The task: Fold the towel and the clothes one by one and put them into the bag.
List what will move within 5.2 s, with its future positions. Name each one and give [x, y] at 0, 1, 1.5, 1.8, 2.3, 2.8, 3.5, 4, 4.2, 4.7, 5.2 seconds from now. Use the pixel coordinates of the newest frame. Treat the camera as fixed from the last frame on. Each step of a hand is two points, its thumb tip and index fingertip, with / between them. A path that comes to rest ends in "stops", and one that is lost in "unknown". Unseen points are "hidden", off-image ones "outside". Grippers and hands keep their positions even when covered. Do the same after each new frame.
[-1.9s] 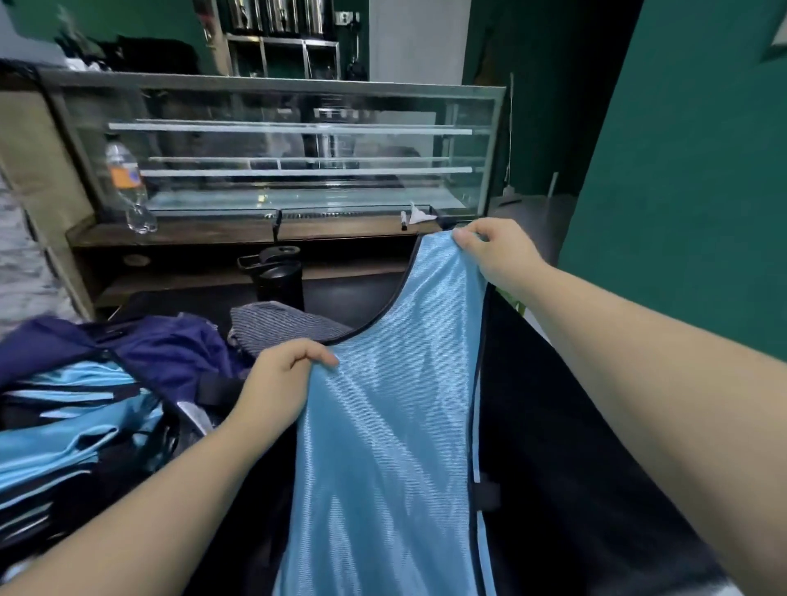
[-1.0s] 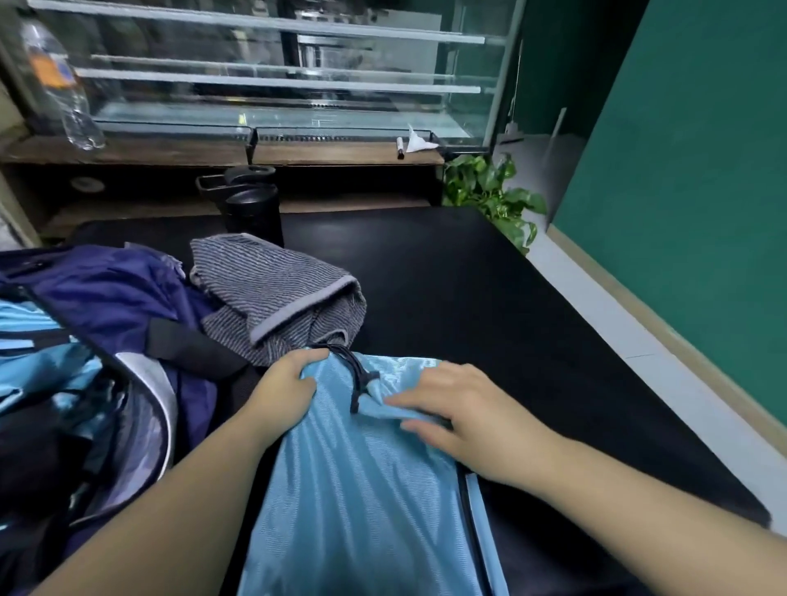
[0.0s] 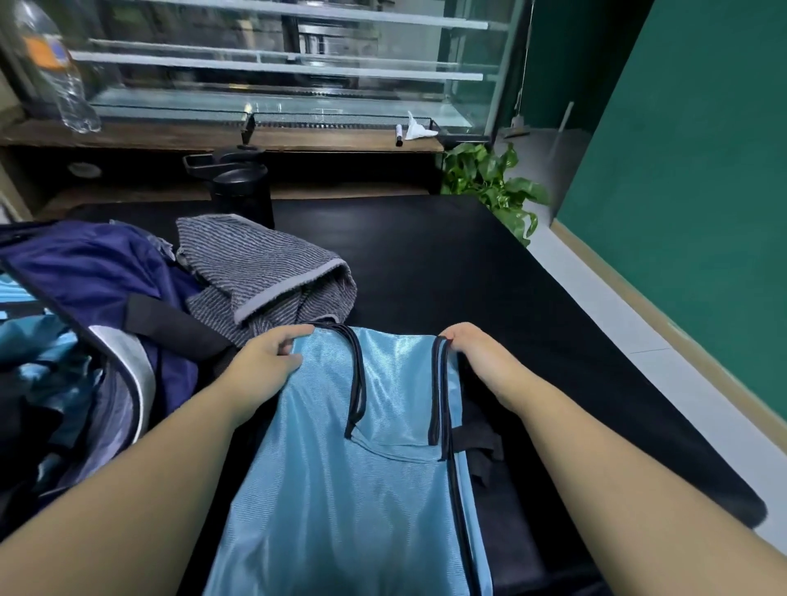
light blue sports vest with black trim: [359, 479] [430, 476] [430, 478] [428, 472] [425, 468] [429, 459] [459, 451] [465, 513] [470, 516] [471, 525] [467, 534]
left hand: [298, 359]/[317, 331] [355, 323]/[351, 334] [352, 332]/[337, 330] [354, 327]/[337, 327] [383, 311]/[339, 319] [373, 324]/[341, 335] [357, 268]/[364, 274] [338, 444]/[374, 447] [425, 446]/[439, 420] [485, 522]/[487, 438] [483, 514]/[487, 438]
right hand: [444, 354]/[447, 358] [471, 337]/[493, 329] [474, 392]/[440, 353] [459, 365]/[444, 346] [484, 320]/[488, 309] [462, 337]/[481, 335] [520, 299]/[521, 298] [559, 456]/[546, 416] [607, 477]/[601, 470] [572, 461]/[610, 478] [538, 496]/[519, 489]

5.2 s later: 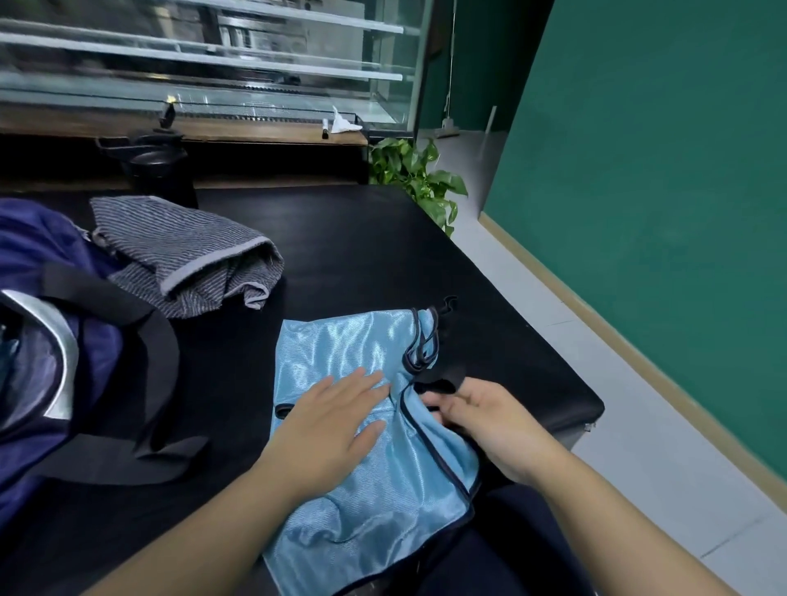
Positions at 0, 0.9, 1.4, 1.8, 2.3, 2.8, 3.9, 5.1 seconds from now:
light blue sports vest with black trim: [375, 442] [384, 439] [370, 448] [371, 450] [375, 439] [335, 298] [313, 392] [328, 417]
left hand: [383, 418]/[394, 371] [367, 410]/[329, 359] [285, 397]/[269, 428] [272, 379]/[266, 364] [330, 339]/[326, 340] [294, 105]/[303, 115] [233, 238]/[229, 244] [312, 481]/[315, 451]
right hand: [432, 407]/[416, 403] [465, 415]/[472, 400] [483, 411]/[488, 415] [507, 334]/[485, 323] [437, 361]/[442, 349] [456, 199]/[464, 208] [396, 247]/[405, 237] [410, 436]/[400, 410]

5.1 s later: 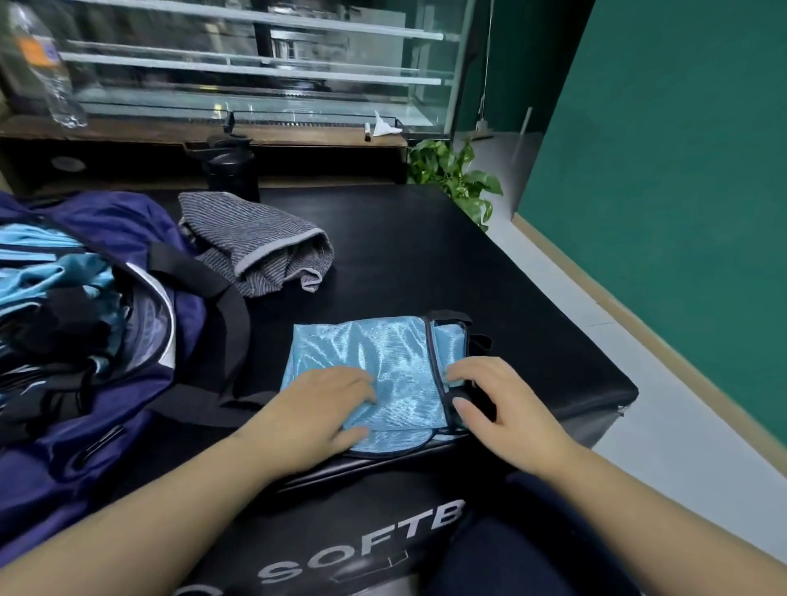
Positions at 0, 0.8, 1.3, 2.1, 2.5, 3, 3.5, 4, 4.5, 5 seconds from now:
light blue sports vest with black trim: [381, 381] [375, 368] [382, 362] [376, 352] [390, 343] [399, 353] [400, 334] [396, 327] [393, 333] [384, 339]
left hand: [368, 433]/[369, 411] [395, 408]/[382, 408] [374, 407]/[382, 400] [392, 367]/[407, 351] [421, 363]/[412, 341] [351, 350]/[367, 347] [347, 311]/[359, 298] [383, 360]/[338, 381] [359, 309]/[357, 303] [352, 381]/[340, 366]
right hand: [454, 399]/[444, 379] [403, 413]/[411, 409] [423, 330]/[436, 349] [439, 361]/[435, 364] [451, 331]/[438, 345] [452, 338]/[436, 345] [450, 302]/[461, 309] [450, 283]/[467, 290] [440, 298]/[453, 304] [429, 310]/[444, 317]

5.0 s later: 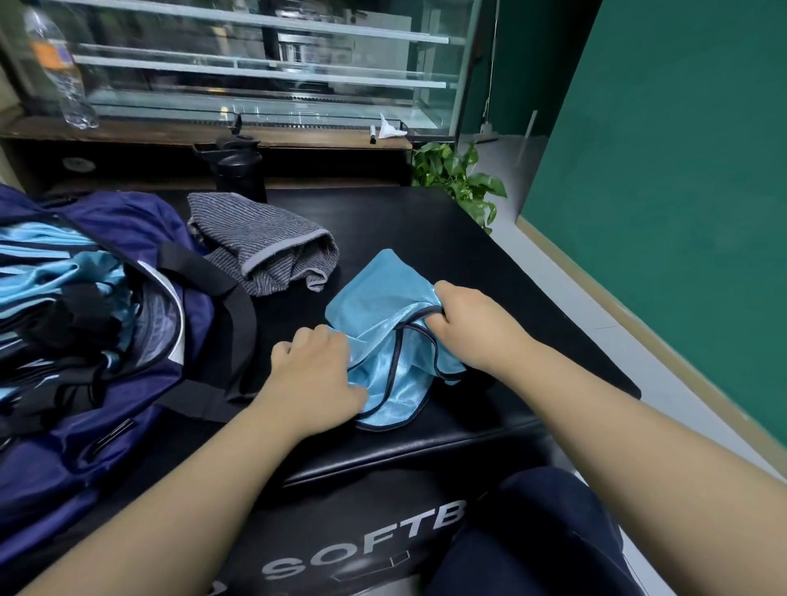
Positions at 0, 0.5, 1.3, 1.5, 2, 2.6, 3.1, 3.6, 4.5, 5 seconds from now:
light blue sports vest with black trim: [387, 338] [394, 339] [377, 343] [363, 349] [347, 362] [345, 384] [351, 375] [354, 363] [354, 365] [350, 389]
left hand: [356, 378]/[344, 364] [383, 320]/[386, 311] [318, 337]/[320, 326] [290, 344]/[296, 329] [269, 374]/[287, 353] [307, 318]/[288, 314] [325, 268]/[328, 252] [325, 275]/[327, 253] [319, 300]/[319, 297] [327, 386]/[294, 399]
right hand: [432, 309]/[447, 316] [429, 314]/[447, 320] [420, 318]/[432, 322] [411, 329]/[424, 332] [427, 371]/[421, 369] [402, 348]/[394, 342] [412, 337]/[385, 324] [402, 310]/[405, 282] [422, 307]/[415, 292] [386, 410]/[383, 407]

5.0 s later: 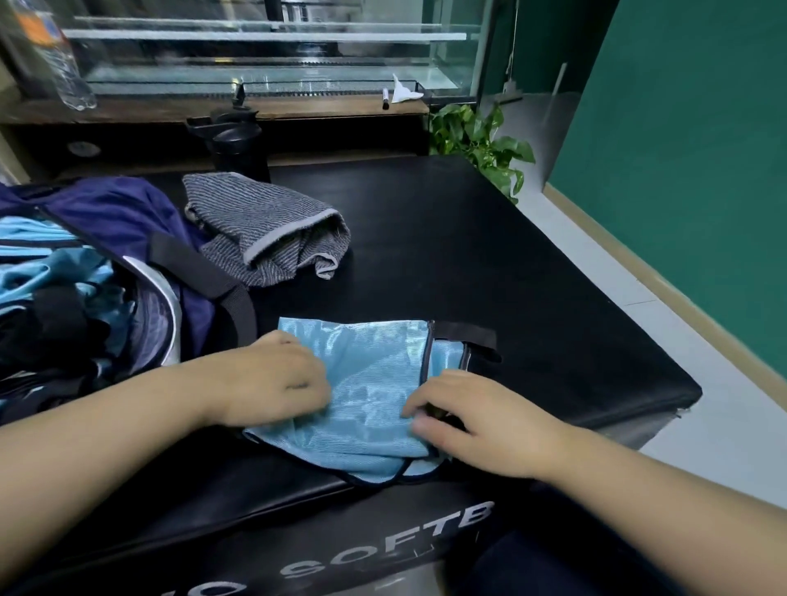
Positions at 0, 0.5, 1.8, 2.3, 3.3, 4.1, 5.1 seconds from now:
light blue sports vest with black trim: [363, 396] [371, 413] [392, 358] [366, 370] [383, 397] [369, 395] [369, 395]
left hand: [336, 395]/[301, 407] [418, 366]/[396, 350] [359, 333]/[354, 255] [321, 331]/[325, 259] [332, 300]/[304, 279] [396, 511]/[372, 469] [370, 467]/[383, 396]
right hand: [404, 422]/[401, 414] [434, 417]/[421, 403] [420, 278]/[420, 258] [450, 365]/[425, 250] [427, 335]/[446, 308] [426, 403]/[436, 409] [440, 362]/[450, 359]

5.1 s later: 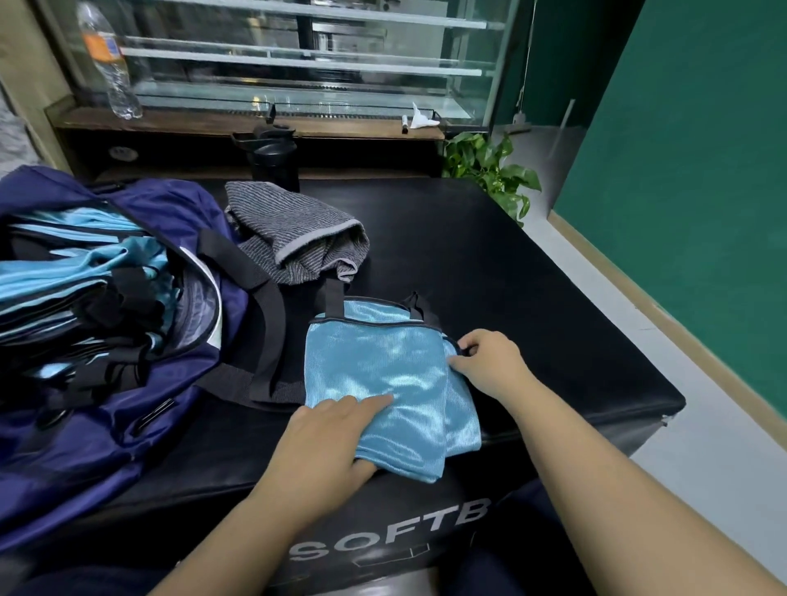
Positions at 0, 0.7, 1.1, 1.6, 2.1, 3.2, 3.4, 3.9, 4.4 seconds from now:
light blue sports vest with black trim: [384, 383] [387, 376] [397, 377] [398, 377] [403, 358] [389, 361] [364, 363] [226, 270] [59, 233]
left hand: [385, 441]/[398, 382] [375, 453]/[405, 415] [337, 444]/[381, 429] [343, 413]/[360, 414] [364, 347]/[359, 354] [360, 312]/[331, 289] [341, 290]/[318, 260] [203, 309]/[214, 282] outside
right hand: [448, 360]/[457, 358] [431, 359]/[439, 373] [445, 367]/[453, 349] [448, 461]/[436, 403] [451, 323]/[451, 351] [342, 338]/[324, 243] [315, 323]/[339, 296] [248, 197]/[250, 204] [143, 208]/[144, 172]

